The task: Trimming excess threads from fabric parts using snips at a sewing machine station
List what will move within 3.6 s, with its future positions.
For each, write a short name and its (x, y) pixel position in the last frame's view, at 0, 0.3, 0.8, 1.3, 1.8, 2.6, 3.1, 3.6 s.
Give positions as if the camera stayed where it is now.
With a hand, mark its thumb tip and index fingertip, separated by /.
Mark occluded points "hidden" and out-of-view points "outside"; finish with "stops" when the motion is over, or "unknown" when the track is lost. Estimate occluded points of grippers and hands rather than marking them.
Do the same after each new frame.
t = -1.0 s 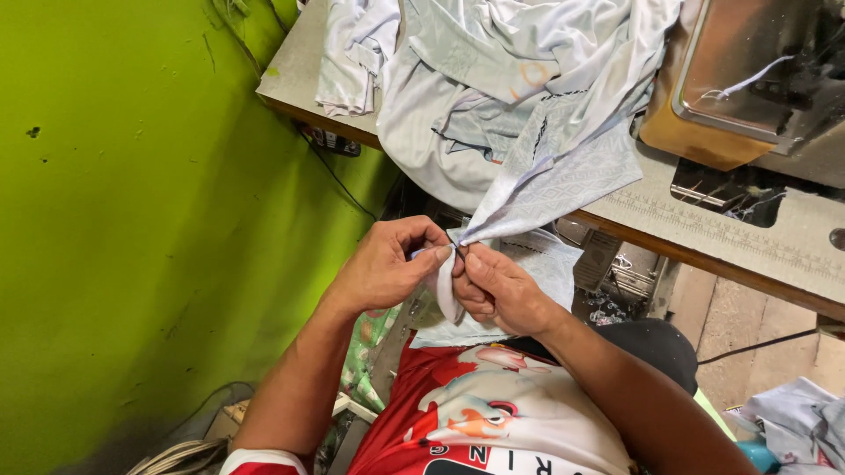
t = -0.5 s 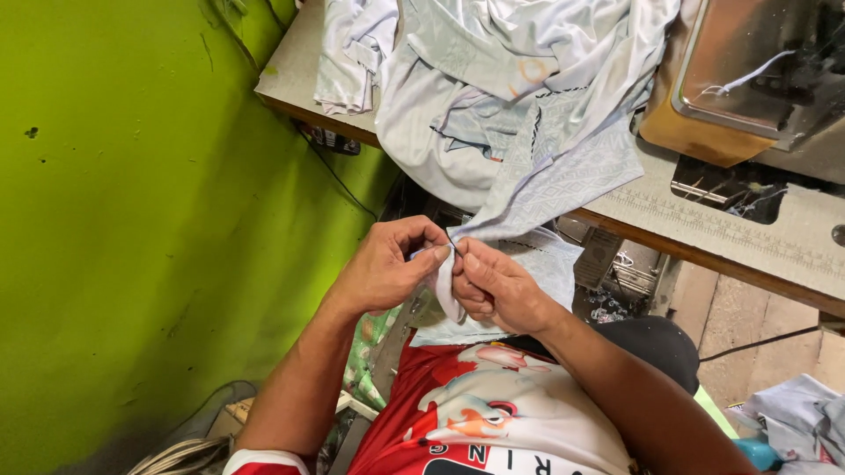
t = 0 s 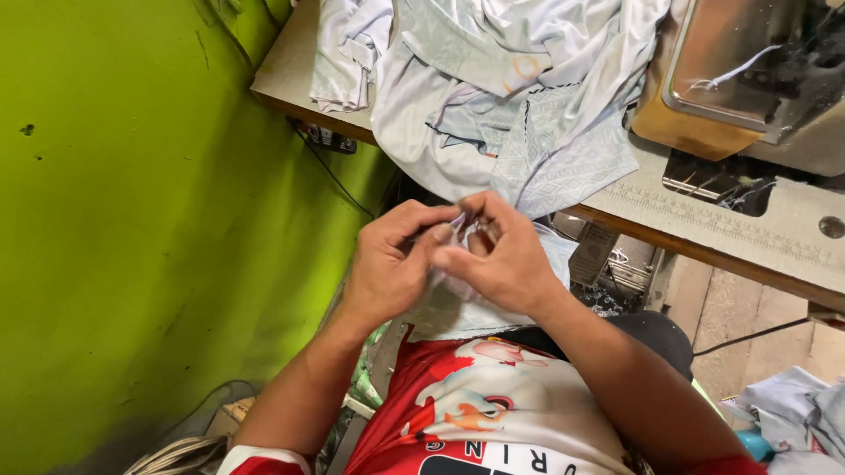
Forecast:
dark thread snips: (483, 235) (531, 219) (723, 291) (592, 250) (581, 280) (485, 243) (509, 238) (549, 254)
white patterned fabric piece: (457, 257) (483, 271) (521, 321) (517, 272) (483, 318) stops
white fabric piece: hidden hidden hidden hidden (521, 180) (463, 268) (465, 270) (497, 256)
left hand: (438, 223)/(450, 210) (466, 242)/(475, 206) (404, 247)/(423, 240) (474, 218)/(478, 205) (526, 161)/(524, 160) (472, 230)/(474, 240) (468, 224)/(475, 229) (481, 254)/(493, 205)
right hand: (447, 248)/(457, 218) (493, 224)/(498, 210) (664, 265)/(672, 254) (575, 240)/(577, 236) (593, 263)/(556, 264) (500, 235)/(474, 263) (524, 234)/(501, 253) (504, 243)/(503, 244)

